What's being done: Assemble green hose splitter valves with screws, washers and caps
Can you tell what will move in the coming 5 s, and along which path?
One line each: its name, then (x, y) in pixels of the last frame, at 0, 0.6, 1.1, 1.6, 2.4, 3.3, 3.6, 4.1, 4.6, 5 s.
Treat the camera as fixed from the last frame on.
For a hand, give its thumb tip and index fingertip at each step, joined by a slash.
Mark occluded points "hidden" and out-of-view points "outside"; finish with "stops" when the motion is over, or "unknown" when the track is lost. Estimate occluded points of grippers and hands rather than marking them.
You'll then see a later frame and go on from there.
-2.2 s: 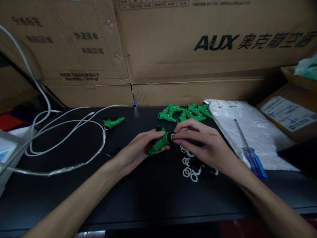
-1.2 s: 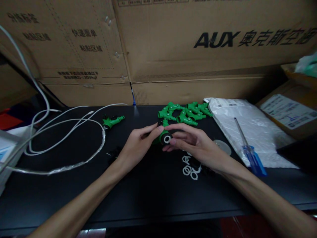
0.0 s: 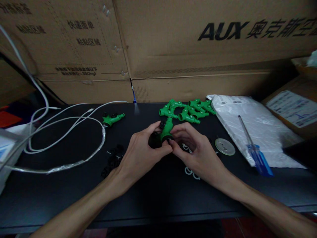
green hose splitter with black cap: (165, 132) (166, 131) (168, 130) (167, 130) (168, 129) (163, 133) (163, 134) (163, 135) (170, 132) (173, 129)
left hand: (167, 142)/(165, 122) (166, 138)/(164, 121) (172, 137)/(167, 120) (170, 137)/(166, 122) (170, 139)/(167, 118) (173, 141)/(174, 124) (173, 141)/(175, 125) (173, 142)/(175, 127) (171, 133)/(176, 126) (168, 130)/(173, 117)
right hand: (169, 145)/(170, 138) (170, 146)/(161, 131) (171, 144)/(164, 130) (170, 145)/(164, 131) (172, 143)/(169, 128) (177, 143)/(173, 135) (179, 144)/(172, 137) (178, 143)/(172, 137) (174, 138)/(170, 126) (173, 138)/(171, 124)

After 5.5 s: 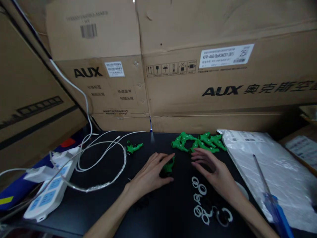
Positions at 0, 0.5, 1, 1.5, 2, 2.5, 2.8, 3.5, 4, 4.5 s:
green hose splitter with black cap: (168, 166) (162, 165) (163, 165) (151, 158) (141, 152) stops
green Y-shaped hose splitter body: (179, 143) (179, 143) (179, 143) (179, 143) (172, 148) (167, 195) (165, 209) stops
blue-handled screwdriver: (269, 197) (269, 197) (269, 197) (269, 197) (269, 197) (269, 197) (269, 197) (277, 199) (255, 154) (192, 143)
left hand: (173, 181)/(175, 155) (168, 176)/(163, 149) (172, 177)/(174, 153) (151, 158)/(155, 150) (157, 164)/(160, 159) (153, 201)/(156, 187) (151, 191)/(155, 184) (159, 203)/(158, 188) (155, 191)/(156, 182) (156, 193)/(153, 188)
right hand: (193, 163)/(193, 151) (196, 159)/(193, 155) (197, 158)/(194, 158) (189, 153)/(188, 149) (174, 154)/(175, 147) (174, 209)/(170, 201) (244, 210)/(244, 194) (280, 211)/(287, 213) (267, 169)/(280, 171) (202, 150)/(206, 153)

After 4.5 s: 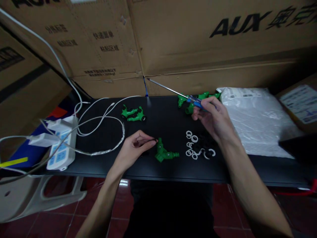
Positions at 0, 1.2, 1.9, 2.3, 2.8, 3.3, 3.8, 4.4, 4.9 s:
blue-handled screwdriver: (190, 99) (187, 103) (188, 103) (188, 102) (188, 103) (188, 102) (187, 104) (170, 116) (170, 121)
left hand: (155, 143)/(152, 141) (160, 152)/(166, 150) (159, 155)/(165, 151) (157, 152)/(163, 149) (160, 150)/(167, 148) (161, 151)/(166, 147) (162, 152)/(167, 148) (162, 152)/(166, 150) (160, 150)/(165, 152)
right hand: (200, 103)/(204, 106) (197, 106)/(200, 109) (198, 105)/(202, 108) (199, 105)/(202, 109) (199, 106)/(202, 108) (199, 106)/(202, 108) (199, 106)/(201, 108) (180, 121)/(182, 124) (172, 130)/(174, 130)

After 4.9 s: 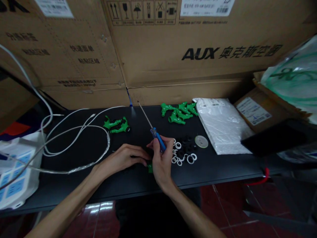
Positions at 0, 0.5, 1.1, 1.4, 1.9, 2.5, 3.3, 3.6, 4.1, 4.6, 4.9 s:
green Y-shaped hose splitter body: (151, 167) (147, 167) (147, 167) (145, 160) (151, 163) (151, 163) (152, 163) (152, 163) (155, 159) stops
blue-handled screwdriver: (154, 132) (152, 133) (151, 134) (149, 135) (171, 138) (183, 144) (186, 144) (187, 146) (169, 142) (148, 148) (150, 147)
left hand: (146, 162)/(151, 163) (145, 162)/(150, 162) (144, 161)/(148, 163) (133, 151)/(136, 148) (134, 152)/(138, 156) (144, 152)/(147, 151) (144, 160)/(150, 157) (146, 158)/(149, 157) (148, 159)/(150, 158) stops
right hand: (157, 140)/(158, 140) (153, 143)/(155, 142) (152, 143)/(154, 142) (151, 144)/(153, 142) (174, 151)/(179, 148) (191, 158)/(194, 156) (195, 161)/(198, 159) (205, 147)/(205, 142) (170, 76)/(163, 103) (161, 87)/(147, 117) (156, 95)/(147, 118)

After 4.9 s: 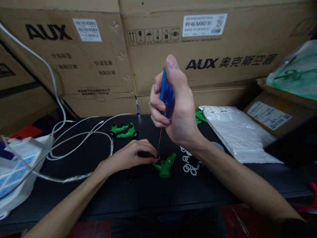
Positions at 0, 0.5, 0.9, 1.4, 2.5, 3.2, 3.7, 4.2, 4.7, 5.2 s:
blue-handled screwdriver: (163, 120) (163, 127) (163, 125) (167, 122) (158, 122) (156, 124) (155, 125) (154, 125) (156, 126) (153, 115)

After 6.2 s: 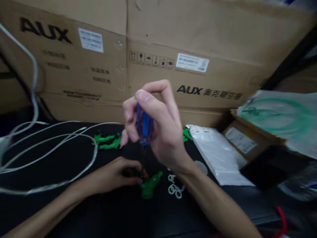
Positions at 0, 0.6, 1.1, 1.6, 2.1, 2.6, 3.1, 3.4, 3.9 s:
green Y-shaped hose splitter body: (150, 185) (134, 195) (134, 195) (156, 185) (153, 184) (148, 191) (144, 179) (150, 176) (156, 175)
blue-handled screwdriver: (144, 141) (140, 147) (143, 145) (153, 138) (147, 134) (143, 136) (141, 122) (149, 124) (154, 121)
left hand: (140, 183)/(144, 179) (108, 151)/(110, 152) (107, 159)/(108, 162) (140, 187)/(145, 174) (143, 184)/(143, 179) (143, 183)/(145, 178) (142, 183)/(143, 179) stops
right hand: (133, 89)/(144, 95) (153, 85)/(141, 107) (161, 71)/(139, 108) (151, 88)/(150, 104) (153, 82)/(130, 99) (156, 82)/(133, 99) (151, 85)/(139, 94) (156, 87)/(141, 92) (155, 86)/(133, 91)

